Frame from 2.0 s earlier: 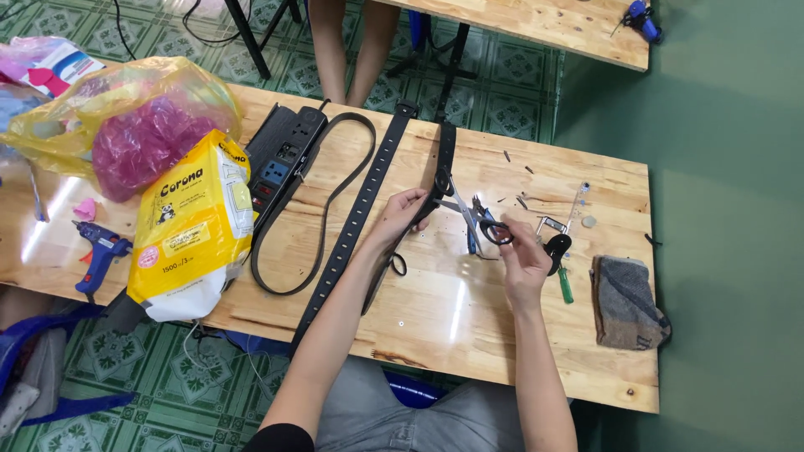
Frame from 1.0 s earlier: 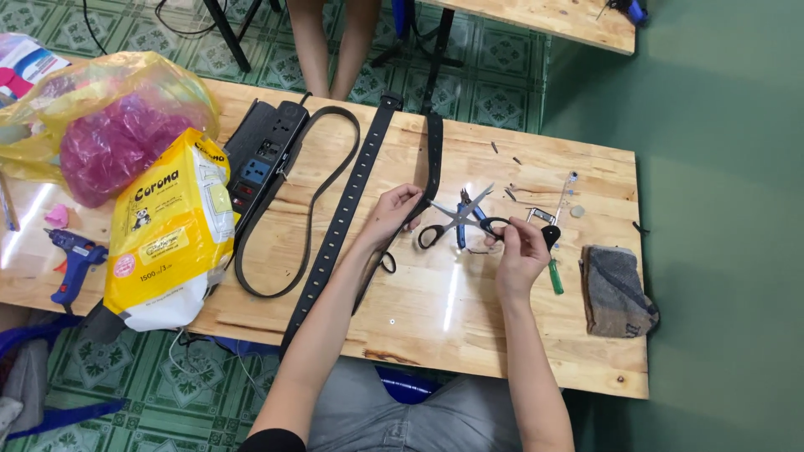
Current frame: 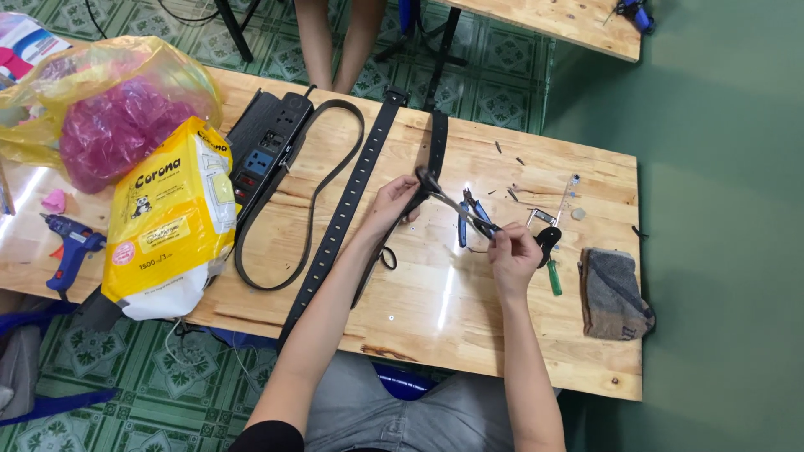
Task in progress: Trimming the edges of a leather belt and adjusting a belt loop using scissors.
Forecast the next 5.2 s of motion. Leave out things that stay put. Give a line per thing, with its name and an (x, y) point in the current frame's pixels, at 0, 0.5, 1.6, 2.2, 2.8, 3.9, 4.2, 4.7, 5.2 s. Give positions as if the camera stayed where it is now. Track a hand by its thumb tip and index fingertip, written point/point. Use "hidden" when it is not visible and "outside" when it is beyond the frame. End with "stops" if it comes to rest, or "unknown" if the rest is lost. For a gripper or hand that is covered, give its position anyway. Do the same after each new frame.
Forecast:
black-handled scissors: (460, 208) (480, 215) (511, 206) (489, 193) stops
small black belt loop: (388, 259) (388, 259) (388, 259) (388, 259) (399, 259) (416, 250) (433, 241) hidden hidden
right hand: (500, 228)/(496, 239) (543, 225)/(528, 243) (542, 221)/(540, 227) (441, 252)/(446, 257) (396, 273)/(403, 269) (423, 256)/(419, 253) (437, 250)/(435, 246) (486, 223)/(481, 226) (486, 227)/(479, 231)

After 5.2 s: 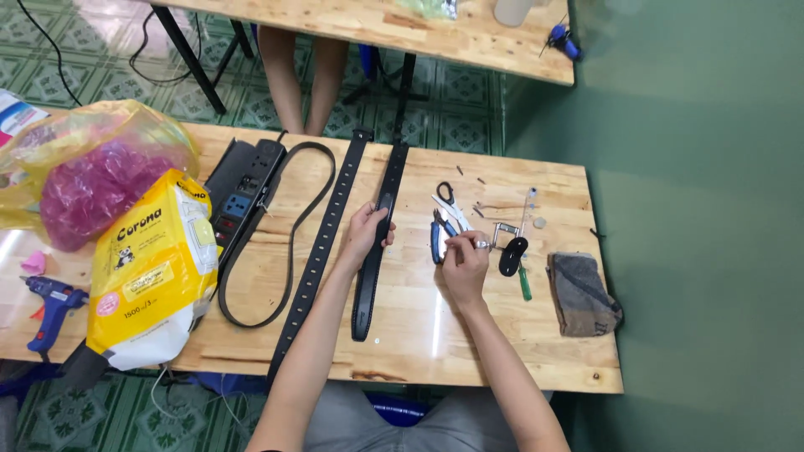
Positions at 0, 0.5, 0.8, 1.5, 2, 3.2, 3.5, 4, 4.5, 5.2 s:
plain black leather belt: (383, 220) (384, 221) (386, 221) (384, 221) (383, 224) (382, 226) (382, 219) (379, 226) (386, 215) (403, 229)
left hand: (386, 210)/(384, 215) (388, 210)/(386, 215) (386, 210)/(384, 216) (388, 209)/(387, 218) (384, 212)/(385, 217) (383, 214)/(383, 213) (393, 219)/(378, 212) (377, 211)/(376, 209) (384, 205)/(388, 207) (399, 225)/(400, 233)
right hand: (454, 243)/(448, 247) (450, 247)/(442, 247) (451, 246)/(443, 243) (450, 245)/(444, 242) (450, 247)/(446, 247) (396, 244)/(393, 235) (397, 242)/(397, 223) (402, 241)/(396, 216) (409, 232)/(406, 210) (394, 238)/(412, 216)

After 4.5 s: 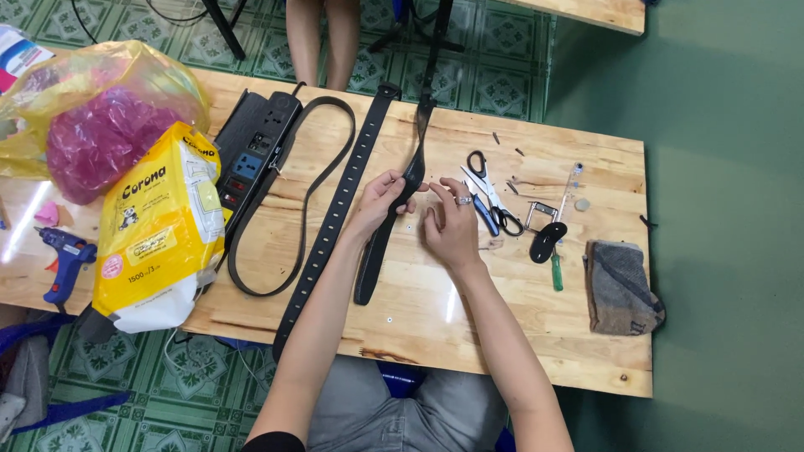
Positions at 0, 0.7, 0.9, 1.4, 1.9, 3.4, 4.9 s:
plain black leather belt: (407, 188) (426, 206) (429, 208) (429, 208) (431, 206) (403, 200) (397, 202)
blue-handled cutting pliers: (481, 210) (481, 210) (481, 210) (481, 210) (481, 210) (481, 210) (451, 209)
left hand: (406, 176)/(410, 179) (421, 200)/(422, 209) (428, 207)/(427, 217) (426, 209)/(428, 214) (428, 215)/(427, 176) (426, 194)/(431, 186) (416, 187)/(422, 182)
right hand: (431, 209)/(431, 184) (414, 215)/(436, 193) (415, 215)/(435, 194) (420, 210)/(431, 195) (429, 206)/(434, 194) (479, 205)/(489, 216) (441, 210)/(459, 193)

